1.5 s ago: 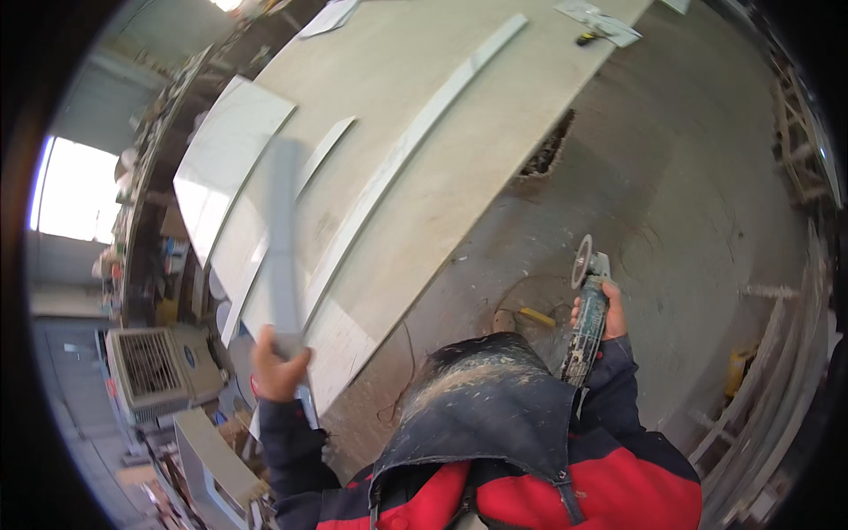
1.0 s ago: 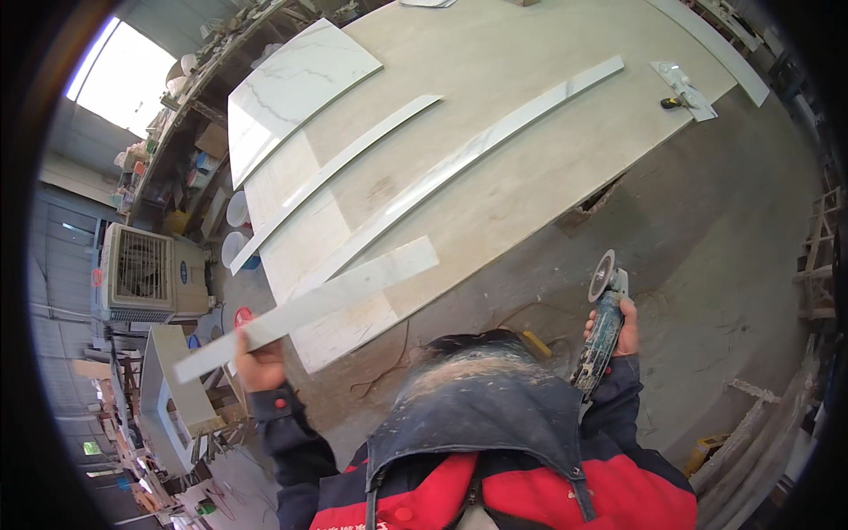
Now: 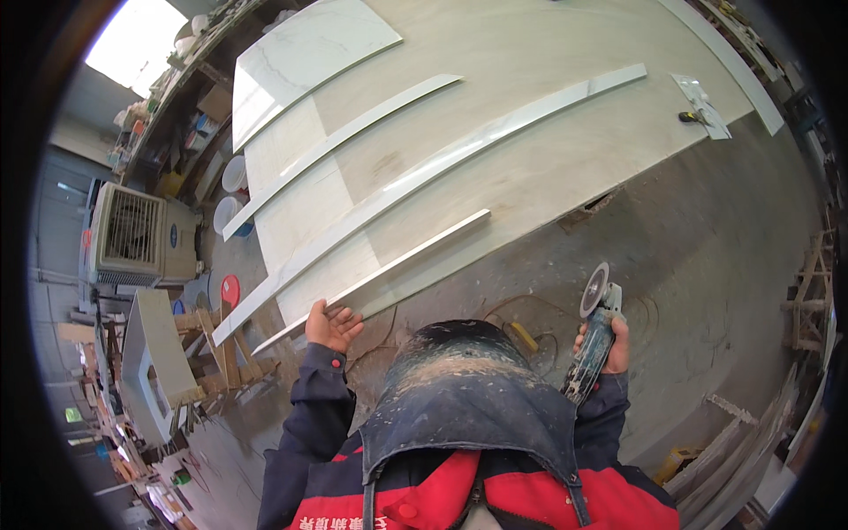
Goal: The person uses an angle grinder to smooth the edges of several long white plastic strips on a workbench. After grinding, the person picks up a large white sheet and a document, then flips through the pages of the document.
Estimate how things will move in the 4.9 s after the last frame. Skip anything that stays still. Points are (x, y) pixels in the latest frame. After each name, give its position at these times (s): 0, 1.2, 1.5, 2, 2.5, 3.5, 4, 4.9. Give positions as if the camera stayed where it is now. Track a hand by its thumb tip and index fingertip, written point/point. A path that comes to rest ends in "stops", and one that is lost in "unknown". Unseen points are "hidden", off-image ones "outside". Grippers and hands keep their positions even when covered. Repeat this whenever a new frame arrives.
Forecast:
angle grinder: (596, 334) (418, 361) (410, 381) (366, 396) (312, 389) stops
short white marbled strip: (372, 277) (369, 285) (381, 281) (385, 275) (373, 293) (354, 295) (356, 294) (362, 291)
left hand: (321, 298)/(341, 307) (305, 346)/(304, 324) (311, 334)/(316, 323) (313, 321)/(327, 329) (333, 324)/(349, 331) (322, 323)/(336, 335) stops
right hand: (620, 317)/(592, 318) (403, 383)/(435, 338) (392, 400)/(429, 362) (357, 419)/(382, 385) (311, 413)/(319, 378) (308, 413)/(309, 375) (316, 417)/(316, 377) (316, 418)/(314, 375)

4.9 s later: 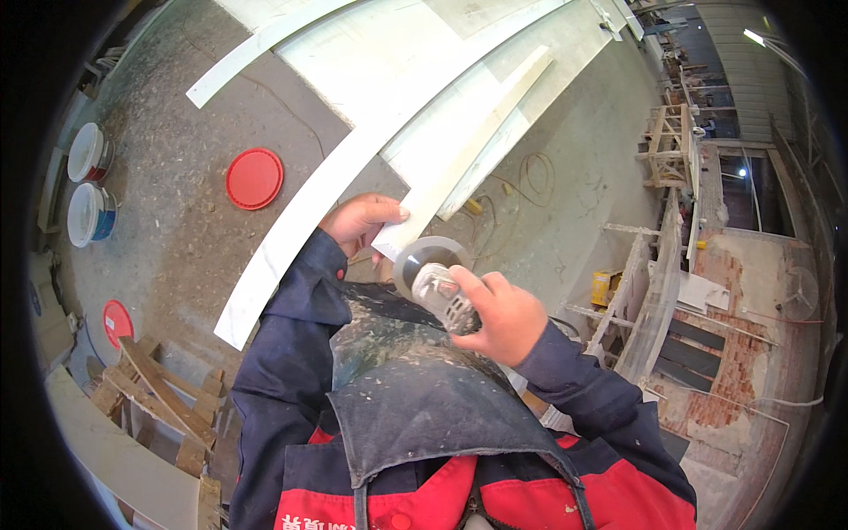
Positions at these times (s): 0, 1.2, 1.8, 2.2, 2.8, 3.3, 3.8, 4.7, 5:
angle grinder: (441, 291) (474, 232) (488, 194) (521, 142) (523, 152) (469, 202) (527, 124) (560, 92) (544, 97)
short white marbled strip: (472, 143) (488, 139) (491, 137) (486, 140) (464, 148) (471, 149) (471, 142) (454, 135) (442, 139)
left hand: (406, 211)/(415, 227) (413, 256)/(410, 241) (403, 260)/(398, 248) (391, 267)/(387, 258) (336, 300)/(325, 295) (330, 323)/(310, 312) (330, 331)/(307, 320) (317, 341)/(294, 331) (315, 344)/(292, 337)
right hand: (459, 337)/(456, 270) (491, 267)/(480, 200) (497, 225)/(497, 166) (521, 167)/(533, 125) (526, 180)/(532, 135) (483, 233)/(475, 176) (531, 146)/(535, 111) (560, 103)/(566, 83) (546, 112)/(551, 88)

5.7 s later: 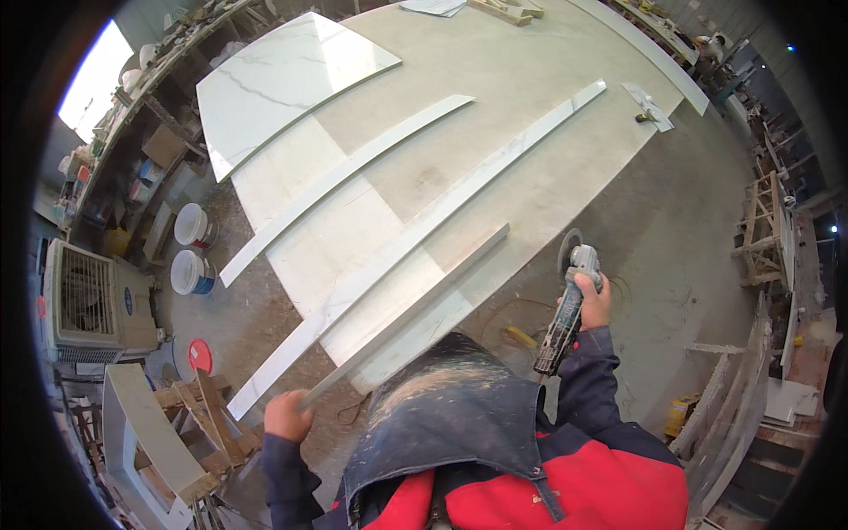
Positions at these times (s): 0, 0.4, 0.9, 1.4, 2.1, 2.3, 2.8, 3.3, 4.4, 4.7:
angle grinder: (570, 302) (575, 317) (582, 337) (585, 359) (584, 342) (580, 341) (580, 348) (578, 336) (439, 452) (417, 454)
short white marbled strip: (413, 310) (420, 294) (350, 160) (349, 144) (333, 149) stops
long white marbled strip: (409, 240) (409, 240) (409, 240) (409, 240) (409, 240) (409, 240) (436, 214) (433, 267) (414, 297) (406, 294)
left hand: (312, 408)/(307, 398) (338, 391)/(332, 380) (272, 221)/(255, 210) (293, 200)/(279, 189) (299, 201)/(284, 181) (369, 282)/(358, 242) (347, 313)/(347, 277) (334, 344)/(339, 313) (237, 406)/(234, 392) (245, 404)/(238, 391)
right hand: (580, 275)/(587, 267) (591, 293)/(596, 283) (599, 319)/(606, 310) (603, 339)/(613, 333) (598, 325)/(609, 314) (593, 325)/(602, 315) (594, 330)/(601, 319) (594, 316)/(595, 305) (439, 428)/(445, 404) (406, 438)/(426, 402)

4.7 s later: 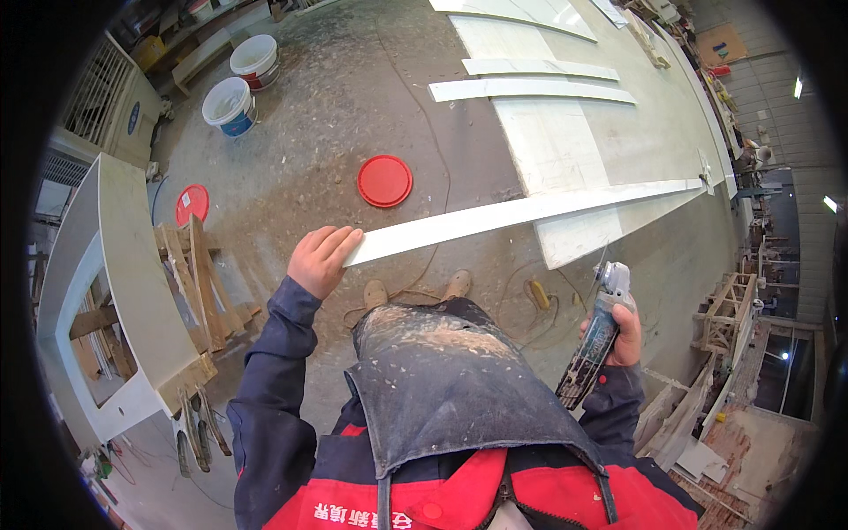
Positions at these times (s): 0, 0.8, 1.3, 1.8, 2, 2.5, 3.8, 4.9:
angle grinder: (599, 331) (450, 303) (499, 284) (618, 245) (593, 259) (440, 306) (470, 279) (617, 222)
long white marbled strip: (537, 208) (536, 226) (562, 215) (577, 212) (563, 215) (553, 219) (557, 212) (599, 198)
left hand: (343, 257)/(361, 232) (401, 286)/(409, 266) (397, 286)/(404, 266) (392, 286)/(398, 265) (399, 287)/(401, 266) (400, 286)/(409, 267) (401, 283)/(397, 272) (377, 283)/(372, 278)
right hand: (621, 306)/(611, 288) (459, 337)/(464, 278) (501, 315)/(516, 263) (608, 248)/(630, 234) (582, 273)/(606, 246) (456, 340)/(456, 280) (479, 313)/(485, 254) (610, 227)/(629, 213)

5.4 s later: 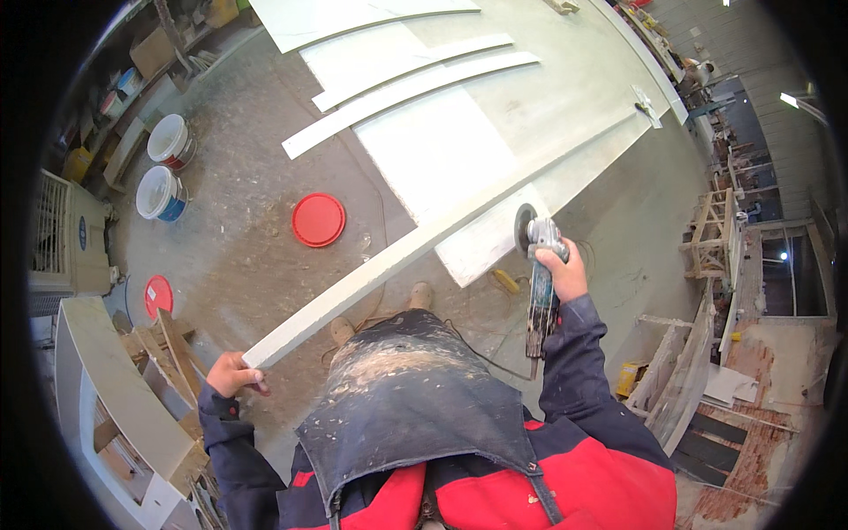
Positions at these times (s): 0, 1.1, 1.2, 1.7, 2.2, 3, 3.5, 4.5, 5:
angle grinder: (542, 272) (540, 249) (526, 246) (491, 262) (580, 190) (555, 207) (477, 264) (629, 149) (623, 158)
long white marbled strip: (464, 215) (480, 206) (475, 211) (477, 221) (489, 213) (471, 219) (471, 223) (453, 216) (459, 226)
left hand: (259, 375)/(261, 373) (375, 279)/(368, 272) (377, 282)/(369, 278) (382, 292)/(378, 286) (363, 302)/(361, 295) (369, 297)/(363, 291) (379, 291)/(375, 286) (293, 336)/(289, 330) (295, 343)/(292, 336)
right hand: (539, 250)/(552, 237) (544, 277)/(555, 234) (534, 275)/(539, 229) (514, 288)/(504, 238) (585, 209)/(592, 179) (566, 231)/(567, 193) (507, 286)/(490, 236) (629, 158)/(639, 149) (628, 172)/(631, 155)

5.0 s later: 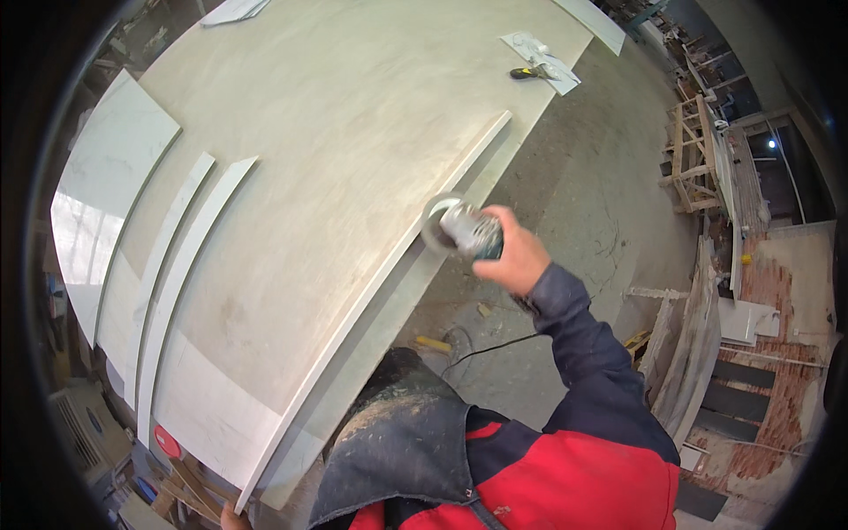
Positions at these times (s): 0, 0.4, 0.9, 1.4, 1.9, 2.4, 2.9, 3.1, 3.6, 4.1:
angle grinder: (469, 232) (484, 206) (430, 303) (274, 483) (297, 441) (400, 286) (484, 171) (501, 144) (528, 119) (532, 133)
long white marbled strip: (341, 329) (347, 331) (304, 383) (272, 425) (286, 408) (327, 347) (337, 322) (333, 326) (339, 317) (340, 314)
left hand: (238, 508)/(234, 504) (241, 511)/(236, 507) (248, 504)/(242, 500) (248, 491)/(245, 484) (249, 495)/(245, 489) (242, 505)/(236, 499) (237, 507)/(232, 503) (236, 507)/(231, 501) (231, 509)/(228, 502) (240, 509)/(230, 507)
right hand: (480, 261)/(490, 211) (492, 229)/(505, 188) (426, 324)/(436, 268) (303, 495)/(264, 466) (321, 462)/(291, 419) (406, 322)/(409, 266) (481, 193)/(502, 155) (494, 162)/(520, 132) (517, 125)/(544, 111) (520, 134)/(543, 127)

